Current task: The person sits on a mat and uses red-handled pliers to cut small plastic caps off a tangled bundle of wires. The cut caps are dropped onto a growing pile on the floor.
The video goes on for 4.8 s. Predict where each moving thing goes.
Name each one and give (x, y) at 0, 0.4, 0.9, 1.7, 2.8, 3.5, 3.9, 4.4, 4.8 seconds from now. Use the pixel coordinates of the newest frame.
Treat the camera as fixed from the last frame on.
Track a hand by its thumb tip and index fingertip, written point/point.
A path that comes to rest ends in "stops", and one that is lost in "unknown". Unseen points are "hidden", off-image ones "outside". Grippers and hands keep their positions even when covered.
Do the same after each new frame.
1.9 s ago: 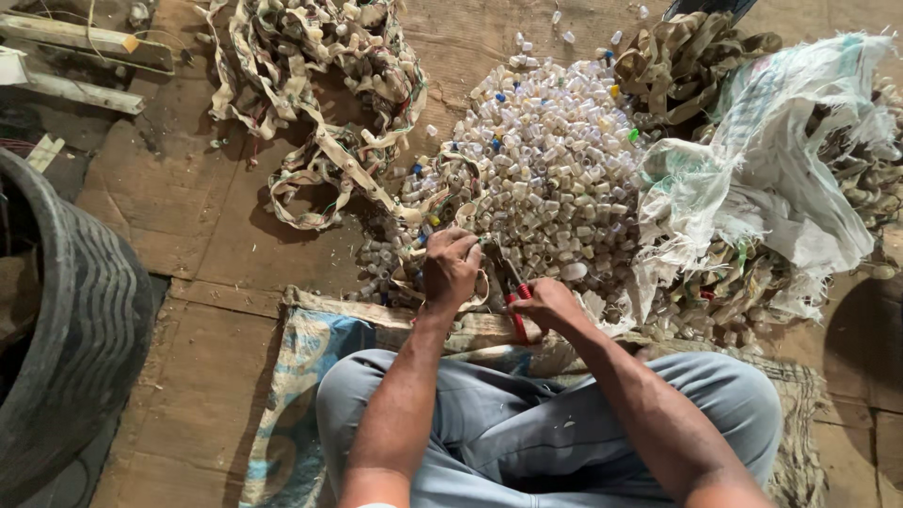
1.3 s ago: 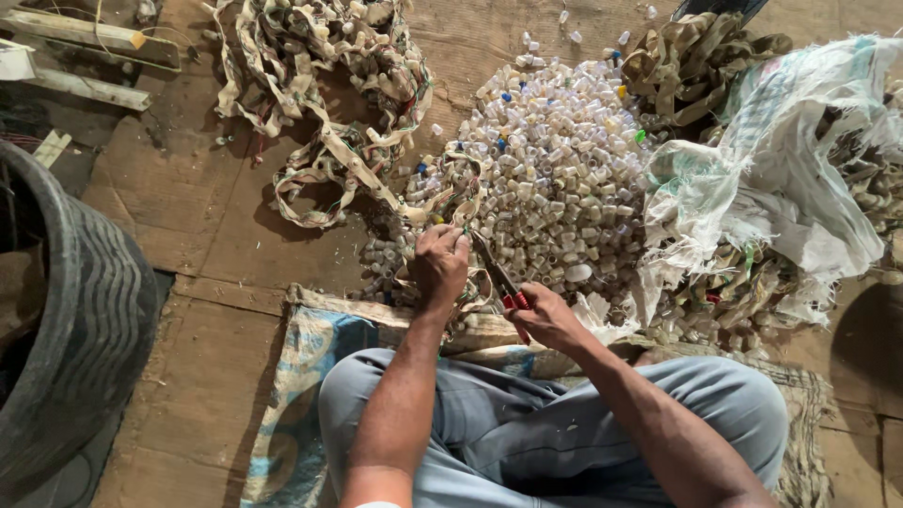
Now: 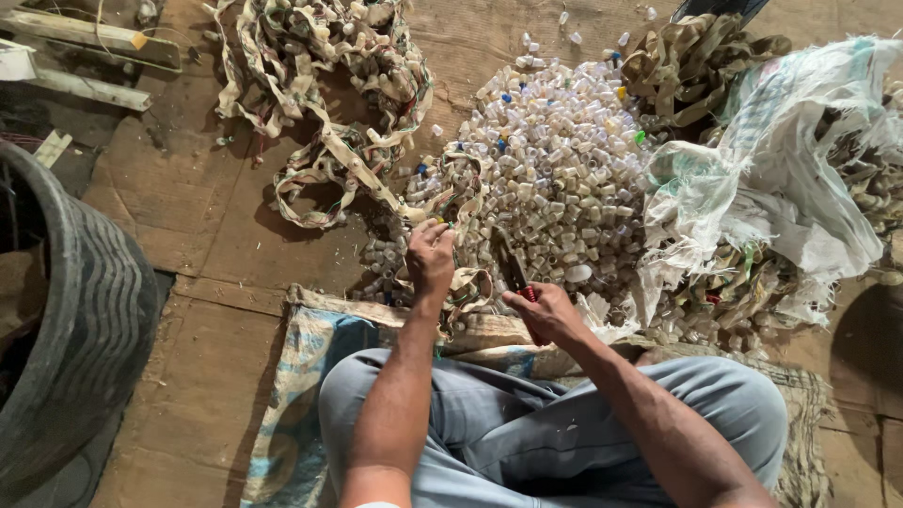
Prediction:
red-handled pliers: (516, 279) (525, 284) (534, 310) (534, 310) (519, 273) (501, 280) (506, 282) (520, 290) (532, 315)
tangled beige wire bundle: (437, 226) (452, 229) (491, 252) (487, 247) (446, 242) (449, 238) (450, 238) (455, 238) (499, 255)
left hand: (446, 232)/(446, 227) (460, 243)/(467, 235) (502, 277)/(508, 248) (507, 277)/(501, 266) (468, 249)/(464, 250) (467, 252)/(467, 253) (468, 255)/(470, 257) (470, 250)/(471, 245) (495, 272)/(500, 270)
right hand: (506, 295)/(519, 310) (515, 297)/(529, 302) (529, 259)/(522, 256) (525, 261)/(519, 259) (523, 301)/(517, 293) (509, 314)/(520, 307) (513, 310)/(520, 281) (510, 304)/(522, 307) (527, 264)/(528, 247)

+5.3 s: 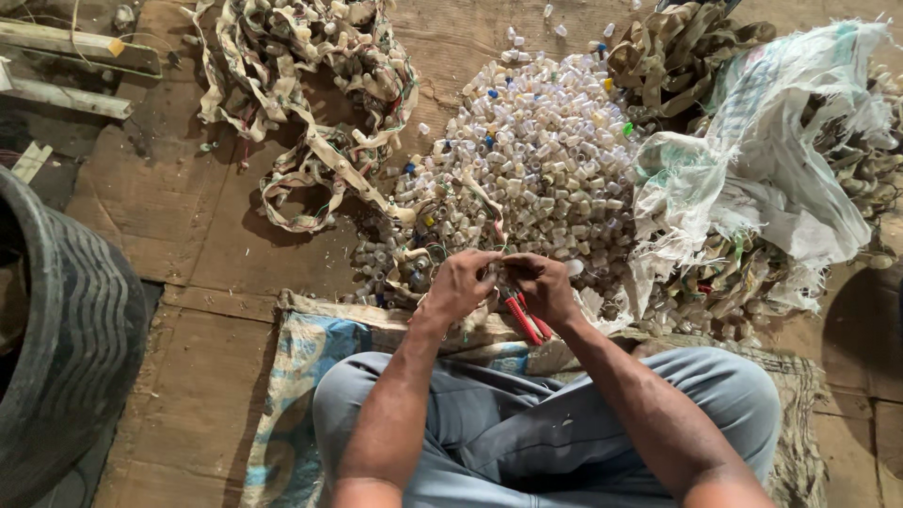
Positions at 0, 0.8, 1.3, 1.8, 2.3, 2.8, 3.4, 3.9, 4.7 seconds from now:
red-handled pliers: (523, 312) (523, 312) (505, 280) (505, 267) (500, 280) (502, 277) (503, 277) (505, 275) (518, 257)
tangled beige wire bundle: (488, 251) (479, 246) (447, 239) (438, 234) stops
left hand: (495, 277)/(500, 252) (494, 262)/(500, 257) (473, 250)/(470, 248) (454, 242)/(455, 246) (450, 240)/(447, 239) (452, 242)/(447, 240) (449, 246)/(451, 234) (453, 248)/(456, 238) (441, 227)/(441, 225)
right hand: (508, 273)/(501, 259) (515, 258)/(510, 248) (508, 312)/(523, 300) (516, 301)/(522, 294) (506, 312)/(519, 298) (515, 301)/(518, 290) (516, 295)/(521, 286) (515, 293)/(522, 284) (511, 277)/(521, 290)

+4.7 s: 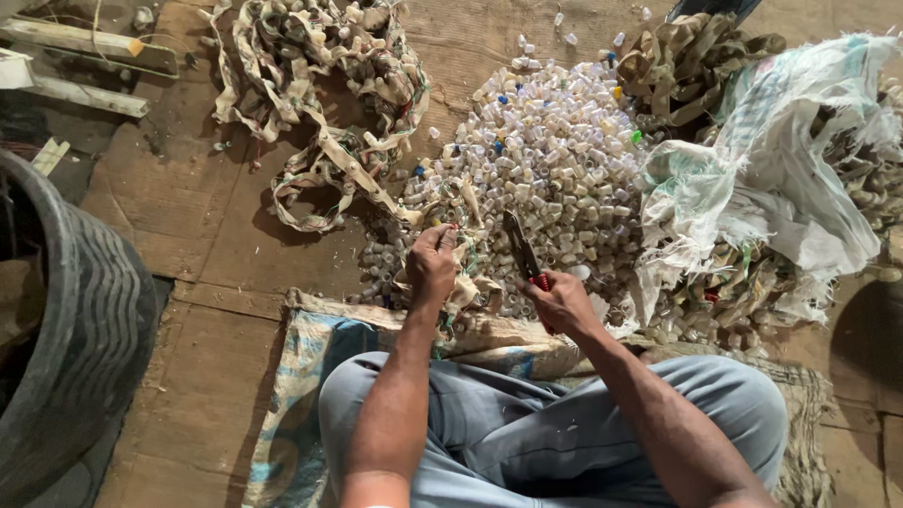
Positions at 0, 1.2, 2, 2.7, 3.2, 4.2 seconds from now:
red-handled pliers: (528, 262) (536, 314) (536, 314) (536, 314) (518, 278) (517, 285)
tangled beige wire bundle: (451, 234) (485, 246) (483, 249) (477, 255) (444, 240) (444, 238)
left hand: (452, 231)/(451, 229) (498, 275)/(494, 263) (492, 272)/(503, 256) (506, 268)/(504, 261) (453, 237)/(453, 234) (457, 233)/(460, 241)
right hand: (520, 282)/(529, 295) (520, 272)/(513, 261) (537, 257)/(531, 248) (524, 265)/(517, 254) (535, 295)/(547, 286) (520, 310)/(534, 304)

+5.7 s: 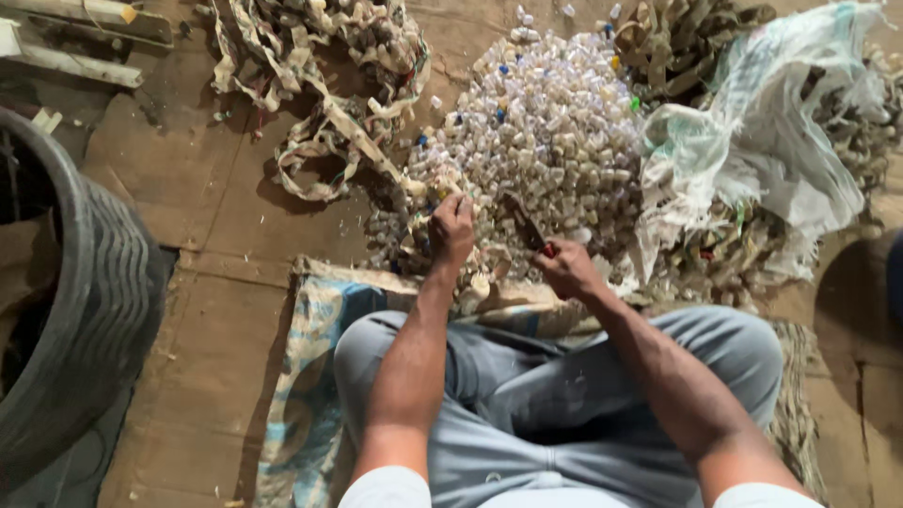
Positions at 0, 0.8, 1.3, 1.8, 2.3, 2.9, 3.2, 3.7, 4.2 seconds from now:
red-handled pliers: (532, 233) (472, 211) (475, 229) (486, 228) (505, 213) (518, 216) (506, 236) (497, 262) (495, 254)
tangled beige wire bundle: (446, 200) (409, 202) (412, 222) (428, 242) (434, 245) (444, 240) (430, 230) stops
left hand: (466, 197)/(469, 202) (409, 187)/(416, 189) (420, 227)/(414, 227) (466, 268)/(457, 236) (467, 264)/(461, 239) (474, 237)/(473, 235) (455, 222)/(453, 221) (453, 222)/(452, 216) (458, 229)/(456, 222)
right hand: (532, 254)/(539, 261) (462, 214)/(471, 223) (464, 231)/(472, 236) (475, 258)/(484, 237) (501, 240)/(504, 221) (504, 235)/(504, 229) (513, 254)/(504, 235) (513, 292)/(502, 265) (513, 284)/(505, 250)

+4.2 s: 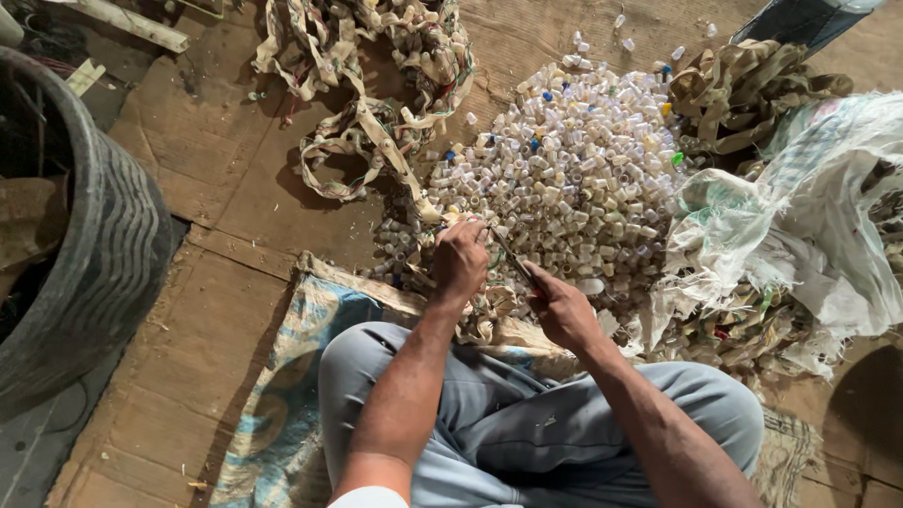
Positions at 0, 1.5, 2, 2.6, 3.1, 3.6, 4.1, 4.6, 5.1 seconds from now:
red-handled pliers: (519, 267) (533, 263) (521, 269) (520, 269) (521, 272) (522, 269) (523, 286) (524, 283) (520, 275)
left hand: (484, 233)/(483, 226) (484, 231)/(484, 232) (485, 227)/(485, 229) (489, 232)/(485, 236) (482, 239)/(482, 248) (488, 240)/(488, 243) (489, 239)/(488, 251) (490, 245)/(490, 250) (494, 234)/(499, 244)
right hand: (531, 298)/(528, 263) (539, 287)/(538, 280) (528, 295)/(529, 292) (520, 291)/(531, 295) (529, 297)/(542, 296) (536, 294)/(546, 287) (525, 306)/(525, 307) (531, 305)/(528, 308) (509, 291)/(521, 310)

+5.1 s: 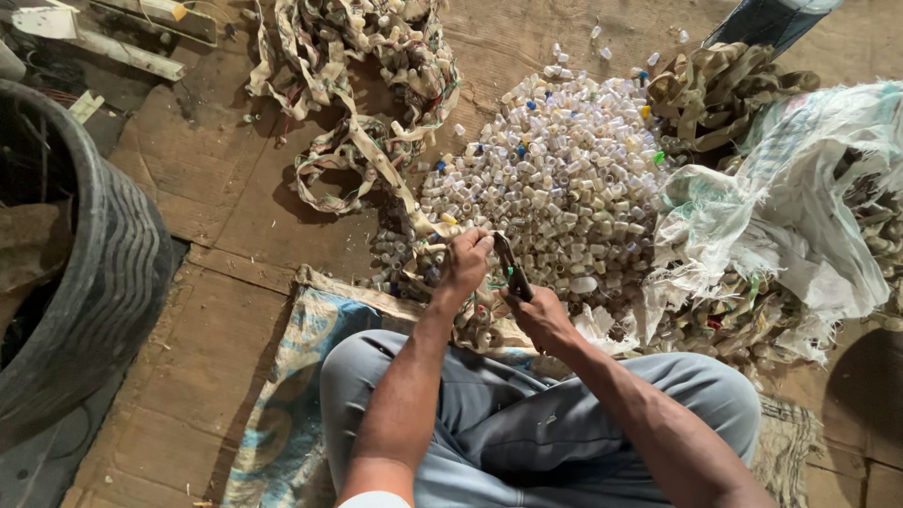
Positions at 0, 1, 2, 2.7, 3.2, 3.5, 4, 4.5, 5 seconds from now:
red-handled pliers: (515, 277) (512, 279) (509, 275) (512, 277) (567, 267) (549, 269) (544, 282) (543, 315) (543, 315)
tangled beige wire bundle: (460, 237) (454, 235) (456, 241) (458, 241) (459, 250) (456, 243) (452, 245) (457, 252) (498, 250)
left hand: (487, 238)/(493, 248) (482, 236)/(486, 234) (482, 243)/(482, 239) (484, 243)/(486, 239) (487, 257)/(498, 257) (483, 244)/(480, 240) (468, 248)/(472, 255) (452, 247)/(460, 247) (498, 274)/(505, 265)
right hand: (506, 292)/(518, 311) (505, 283)/(508, 304) (518, 293)/(525, 289) (503, 297)/(516, 289) (549, 257)/(546, 274) (533, 268)/(543, 292) (530, 284)/(541, 300) (517, 271)/(521, 264) (524, 254)/(518, 259)

